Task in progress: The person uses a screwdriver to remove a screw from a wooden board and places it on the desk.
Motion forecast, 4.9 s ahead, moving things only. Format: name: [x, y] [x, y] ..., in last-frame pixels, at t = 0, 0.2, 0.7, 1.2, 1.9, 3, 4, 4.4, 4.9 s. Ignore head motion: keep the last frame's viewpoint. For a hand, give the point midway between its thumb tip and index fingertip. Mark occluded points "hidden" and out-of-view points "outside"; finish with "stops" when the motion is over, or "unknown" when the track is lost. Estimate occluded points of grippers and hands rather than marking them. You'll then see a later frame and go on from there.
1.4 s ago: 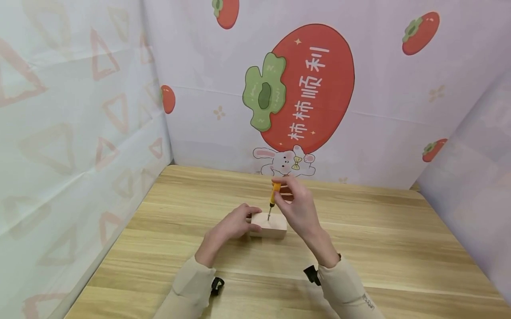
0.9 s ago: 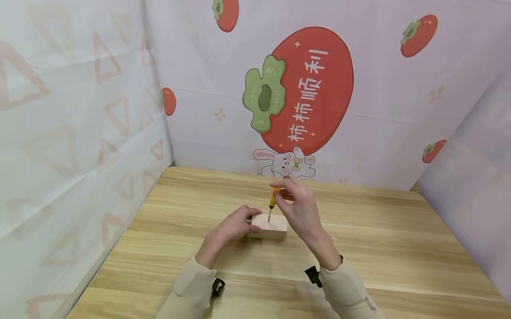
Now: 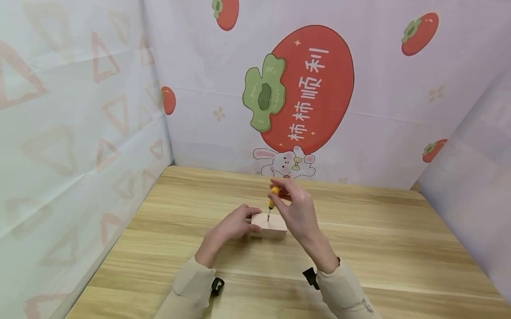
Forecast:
yellow and black screwdriver: [272, 198] [273, 199] [272, 198] [274, 199] [279, 198] [300, 206] [314, 224] [312, 237] [310, 240]
left hand: [263, 223] [263, 223] [263, 224] [263, 223] [263, 223] [264, 222] [272, 215] [272, 214] [270, 219]
right hand: [268, 192] [268, 193] [270, 192] [269, 194] [274, 191] [301, 206] [313, 228] [312, 247] [311, 253]

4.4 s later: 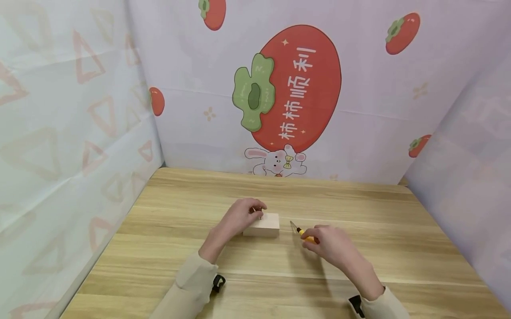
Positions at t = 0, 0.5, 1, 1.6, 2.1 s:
small metal screw: [261, 214] [260, 215] [255, 215] [239, 216] [233, 231]
left hand: [264, 213] [262, 217] [258, 217] [243, 217] [235, 235]
right hand: [303, 244] [303, 249] [303, 252] stops

